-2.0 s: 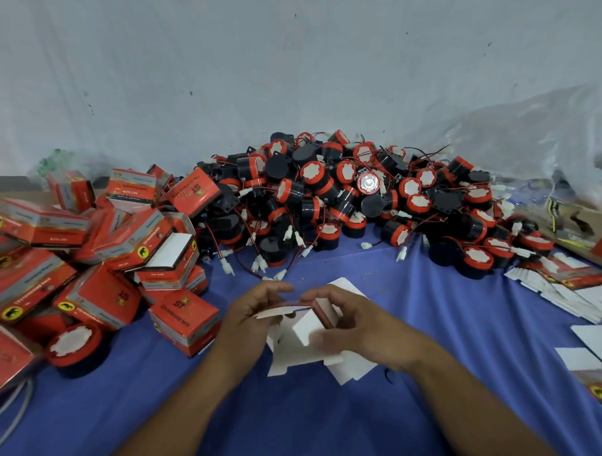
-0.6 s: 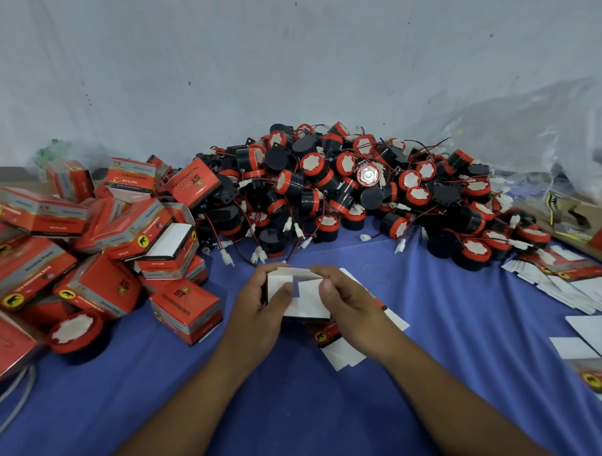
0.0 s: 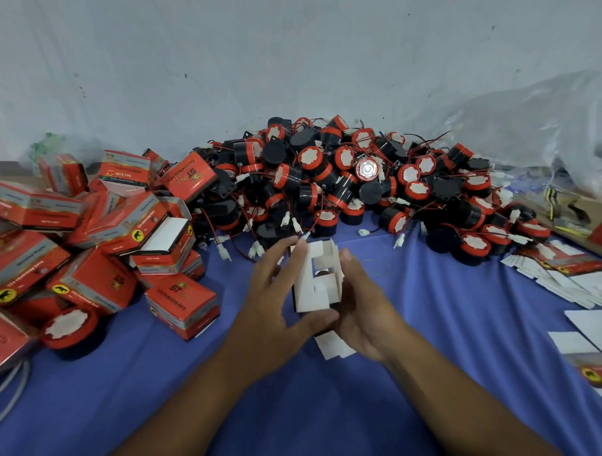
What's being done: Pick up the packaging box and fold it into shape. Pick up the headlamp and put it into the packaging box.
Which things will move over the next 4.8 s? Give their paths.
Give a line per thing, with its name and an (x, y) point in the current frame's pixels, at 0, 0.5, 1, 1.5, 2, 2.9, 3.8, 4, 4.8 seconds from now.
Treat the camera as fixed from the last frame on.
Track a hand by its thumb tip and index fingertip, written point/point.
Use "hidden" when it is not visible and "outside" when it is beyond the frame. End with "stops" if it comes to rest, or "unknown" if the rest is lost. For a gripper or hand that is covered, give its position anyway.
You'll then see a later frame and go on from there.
red cardboard packaging box: (317, 278) (308, 295) (304, 292) (306, 292) (310, 284) (308, 283) (280, 284) (293, 288) (296, 295)
red and black headlamp: (269, 235) (269, 235) (269, 235) (269, 235) (269, 235) (269, 235) (269, 235) (271, 231) (311, 271)
left hand: (333, 307)/(304, 240) (335, 321)/(309, 257) (332, 312)/(301, 253) (331, 312)/(302, 252) (308, 307)/(299, 252) (308, 305)/(305, 276) (288, 304)/(268, 274) (293, 306)/(265, 271) (311, 312)/(311, 273)
right hand: (335, 251)/(305, 261) (303, 280)/(294, 278) (309, 276)/(304, 241) (306, 278)/(304, 236) (310, 313)/(299, 255) (328, 295)/(323, 280) (278, 235)/(251, 212) (265, 241)/(259, 218) (315, 284)/(303, 257)

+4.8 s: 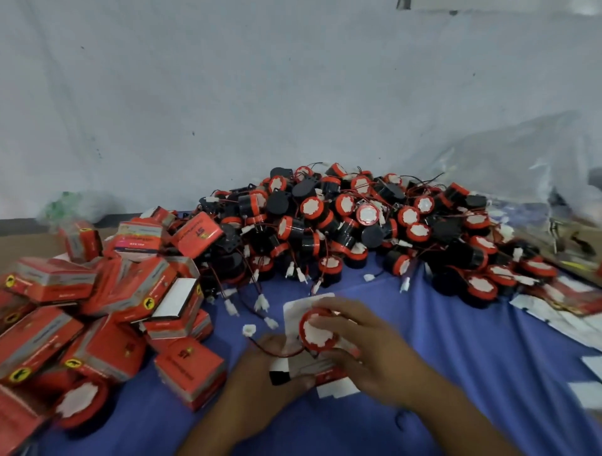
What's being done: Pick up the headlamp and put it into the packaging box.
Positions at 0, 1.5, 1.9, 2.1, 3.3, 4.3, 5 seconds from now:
red cardboard packaging box: (306, 357) (312, 359) (310, 356) (308, 356) (321, 346) (314, 349) (315, 351)
red and black headlamp: (319, 331) hidden hidden hidden (328, 343) hidden hidden
left hand: (321, 374)/(319, 333) (299, 346)/(305, 325) (304, 345)/(309, 348) (296, 344)/(305, 342) (306, 348)/(313, 342) (298, 349)/(310, 334) (300, 341)/(309, 328)
right hand: (324, 346)/(311, 318) (326, 358)/(306, 351) (310, 354)/(301, 341) (305, 343)/(309, 346) (340, 321)/(333, 316) (318, 352)/(306, 326) (317, 335)/(306, 322)

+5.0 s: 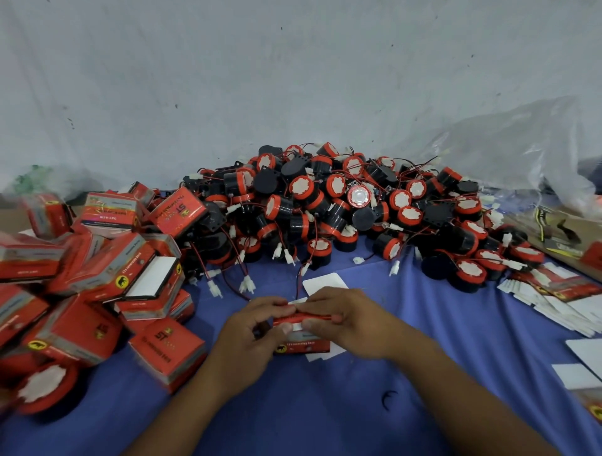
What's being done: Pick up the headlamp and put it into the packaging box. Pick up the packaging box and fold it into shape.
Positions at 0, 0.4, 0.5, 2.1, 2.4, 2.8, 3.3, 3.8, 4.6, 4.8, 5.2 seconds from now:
red cardboard packaging box: (301, 333) (298, 331) (297, 330) (237, 232) (199, 230) (140, 226) (50, 220) stops
red cardboard packaging box: (326, 291) (326, 291) (326, 291) (326, 291) (326, 291) (322, 311) (339, 321) (314, 280) (296, 292) (308, 312) (314, 321)
left hand: (286, 323)/(296, 309) (284, 327)/(292, 302) (285, 329)/(290, 300) (241, 259)/(215, 230) unknown
right hand: (304, 317)/(293, 303) (305, 322)/(290, 300) (304, 326)/(288, 299) (351, 291)/(355, 280) (336, 307)/(357, 312) (316, 320)/(337, 282) (331, 345)/(357, 317) (321, 290)/(306, 271) (308, 306)/(313, 269) (323, 288)/(324, 274) (332, 282)/(323, 288)

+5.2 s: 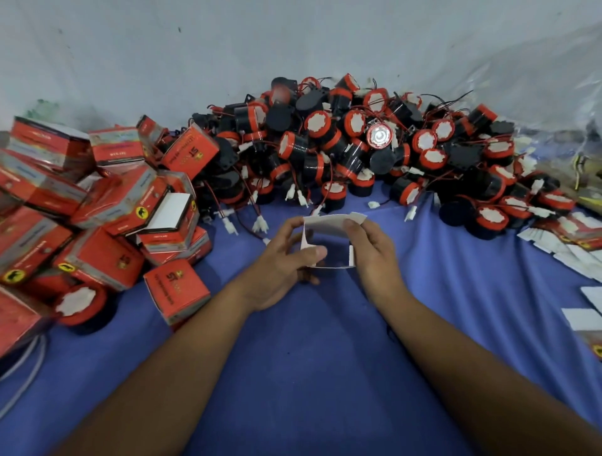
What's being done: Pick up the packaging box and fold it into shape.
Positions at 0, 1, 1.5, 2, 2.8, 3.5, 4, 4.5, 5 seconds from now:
red cardboard packaging box: (329, 242) (335, 244) (304, 248) (315, 242) (327, 240) (328, 239) (319, 249) (318, 241) (319, 237)
left hand: (324, 248)/(319, 225) (332, 249)/(327, 212) (305, 231)/(306, 215) (304, 260)/(309, 212) (316, 229)/(317, 221) (301, 243)/(317, 211) (319, 243)/(308, 223) (308, 230)/(298, 220) (320, 233)/(306, 232)
right hand: (346, 221)/(336, 228) (350, 219)/(339, 230) (331, 233)/(309, 222) (328, 250)/(319, 216) (335, 232)/(327, 219) (339, 232)/(333, 218) (315, 260)/(330, 213) (339, 247)/(326, 230) (325, 233)/(328, 201)

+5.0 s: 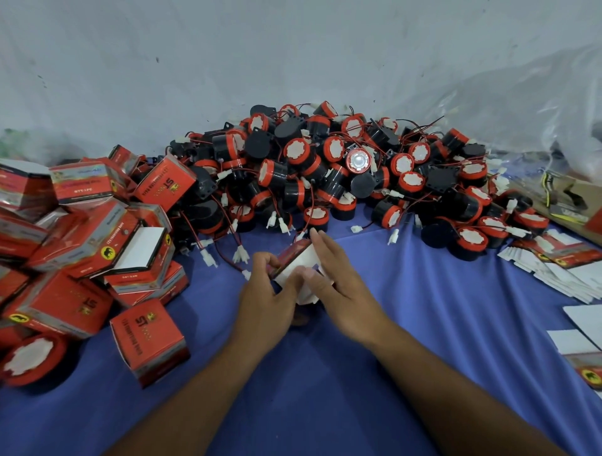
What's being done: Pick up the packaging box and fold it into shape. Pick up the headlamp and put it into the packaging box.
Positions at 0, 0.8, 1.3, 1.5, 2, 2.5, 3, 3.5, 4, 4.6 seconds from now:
red cardboard packaging box: (300, 270) (304, 268) (305, 276) (306, 279) (311, 283) (309, 279) (314, 276) (305, 265) (314, 275) (312, 275)
red and black headlamp: (440, 180) (440, 180) (440, 180) (440, 180) (440, 180) (440, 180) (440, 180) (440, 180) (440, 180) (385, 215)
left hand: (302, 264)/(287, 264) (323, 288)/(311, 253) (325, 296)/(310, 257) (325, 297)/(300, 241) (332, 293)/(302, 242) (331, 295)/(297, 240) (332, 305)/(303, 240) (291, 294)/(284, 264) (302, 295)/(296, 289) (308, 293)/(294, 258)
right hand: (307, 265)/(308, 231) (303, 265)/(305, 234) (302, 269)/(309, 228) (300, 271)/(314, 228) (306, 270)/(317, 226) (299, 279)/(324, 230) (298, 285)/(305, 247) (318, 294)/(330, 272) (369, 238)/(373, 227) (400, 167)/(383, 167)

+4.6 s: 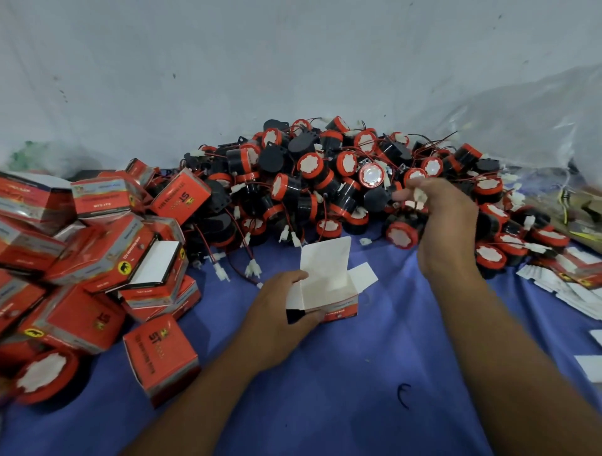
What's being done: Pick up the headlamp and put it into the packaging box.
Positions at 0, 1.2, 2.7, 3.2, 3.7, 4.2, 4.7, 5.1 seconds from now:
red cardboard packaging box: (326, 291) (321, 292) (329, 305) (325, 294) (332, 306) (328, 306) (334, 301) (338, 299)
red and black headlamp: (403, 232) (365, 347) (346, 276) (319, 304) (331, 303) (331, 303) (331, 297) (336, 296)
left hand: (323, 311)/(308, 274) (325, 314)/(315, 289) (339, 321)/(325, 265) (334, 318)/(332, 279) (334, 322)/(331, 294) (336, 321)/(329, 289) (329, 307)/(319, 271) (325, 300)/(331, 296)
right hand: (418, 184)/(401, 184) (335, 293)/(360, 285) (337, 296)/(330, 261) (322, 298)/(321, 307) (364, 285)/(350, 285) (351, 301)/(334, 291) (345, 285)/(329, 279) (377, 264)/(379, 255)

